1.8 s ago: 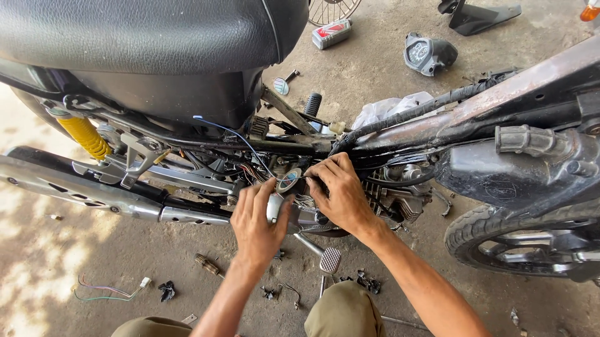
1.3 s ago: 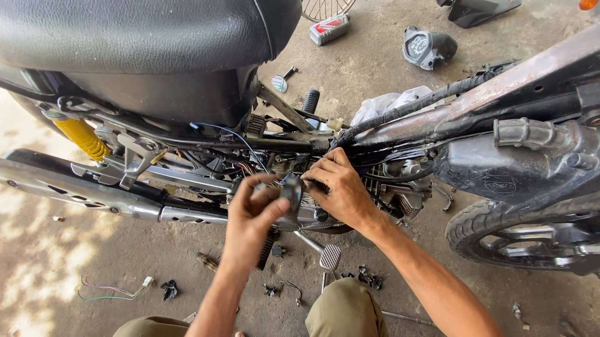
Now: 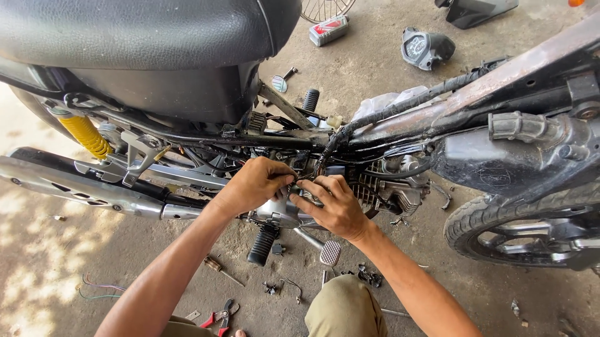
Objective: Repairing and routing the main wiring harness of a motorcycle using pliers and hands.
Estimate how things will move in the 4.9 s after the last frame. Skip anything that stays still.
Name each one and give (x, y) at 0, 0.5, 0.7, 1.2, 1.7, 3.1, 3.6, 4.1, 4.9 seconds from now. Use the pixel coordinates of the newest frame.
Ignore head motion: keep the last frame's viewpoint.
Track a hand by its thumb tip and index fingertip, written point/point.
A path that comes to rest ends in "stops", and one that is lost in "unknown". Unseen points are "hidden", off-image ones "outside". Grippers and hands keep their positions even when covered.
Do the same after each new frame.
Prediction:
roll of black electrical tape: (298, 194) (299, 150) (306, 134) (291, 191) (301, 150) (298, 144) (313, 163) (298, 186) (291, 149)
black-wrapped wiring harness: (323, 159) (311, 176) (308, 176) (321, 155) (311, 176) (308, 175) (331, 143) (322, 149) (303, 181)
left hand: (294, 178)/(299, 180) (287, 178)/(289, 172) (285, 178)/(293, 169) (292, 172)/(292, 170) (285, 174)/(292, 169) (283, 179)/(291, 172) (290, 165)/(297, 165) (287, 165)/(291, 162) (285, 175)/(289, 175)
right hand: (306, 197)/(289, 197) (302, 152)/(296, 141) (301, 158)/(299, 134) (308, 188)/(296, 178) (307, 144)/(300, 129) (305, 143)/(297, 126) (305, 175)/(311, 148) (310, 198)/(299, 166) (304, 152)/(291, 140)

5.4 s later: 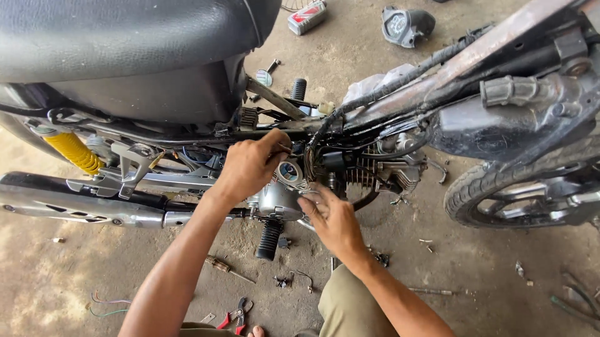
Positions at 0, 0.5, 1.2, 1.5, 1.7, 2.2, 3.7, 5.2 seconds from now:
roll of black electrical tape: (290, 172) (290, 171) (305, 196) (313, 196) (314, 193) (317, 201) (405, 286) hidden
left hand: (283, 155)/(285, 145) (287, 151)/(292, 146) (307, 173)/(306, 175) (298, 187)/(300, 178) (306, 177)/(308, 179) (305, 179)/(303, 179) (294, 158)/(297, 163) (266, 174)/(275, 165)
right hand: (301, 201)/(309, 189) (314, 177)/(294, 177) (309, 187)/(311, 195) (303, 200)/(319, 197) (307, 206)/(317, 193) (307, 203)/(305, 195) (408, 284)/(396, 268) unknown

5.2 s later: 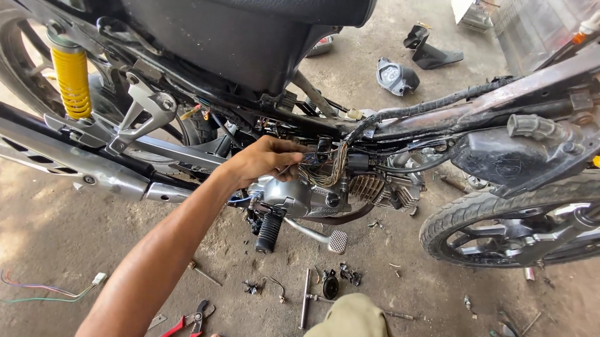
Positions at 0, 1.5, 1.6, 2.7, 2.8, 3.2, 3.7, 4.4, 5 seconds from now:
black-wrapped wiring harness: (343, 150) (337, 143) (334, 142) (329, 127) (333, 128) (338, 133) (330, 124) (337, 130) (340, 132)
left hand: (301, 158)/(306, 153) (329, 168)/(327, 158) (330, 159)/(328, 149) (328, 158)/(320, 136) (328, 162)/(322, 142) (333, 171)/(323, 147) (332, 150)/(326, 127) (333, 166)/(328, 142) (321, 180)/(329, 148)

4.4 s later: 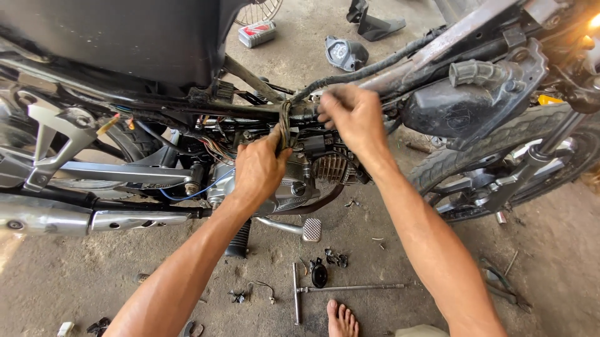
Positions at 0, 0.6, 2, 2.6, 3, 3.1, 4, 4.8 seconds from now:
black-wrapped wiring harness: (285, 114) (293, 115) (287, 118) (288, 121) (284, 119) (286, 115) (291, 119) (392, 77)
left hand: (289, 153)/(279, 129) (280, 170)/(281, 135) (287, 166)/(278, 146) (291, 167)/(282, 153) (290, 159)/(278, 158) (290, 158)/(279, 158) (293, 163)/(283, 163) unknown
right hand: (324, 96)/(324, 96) (275, 120)/(290, 125) (279, 119)/(282, 121) (281, 127)/(281, 124) (281, 126)/(279, 123) (282, 124)/(280, 122) (281, 121)/(285, 131) (329, 83)/(329, 77)

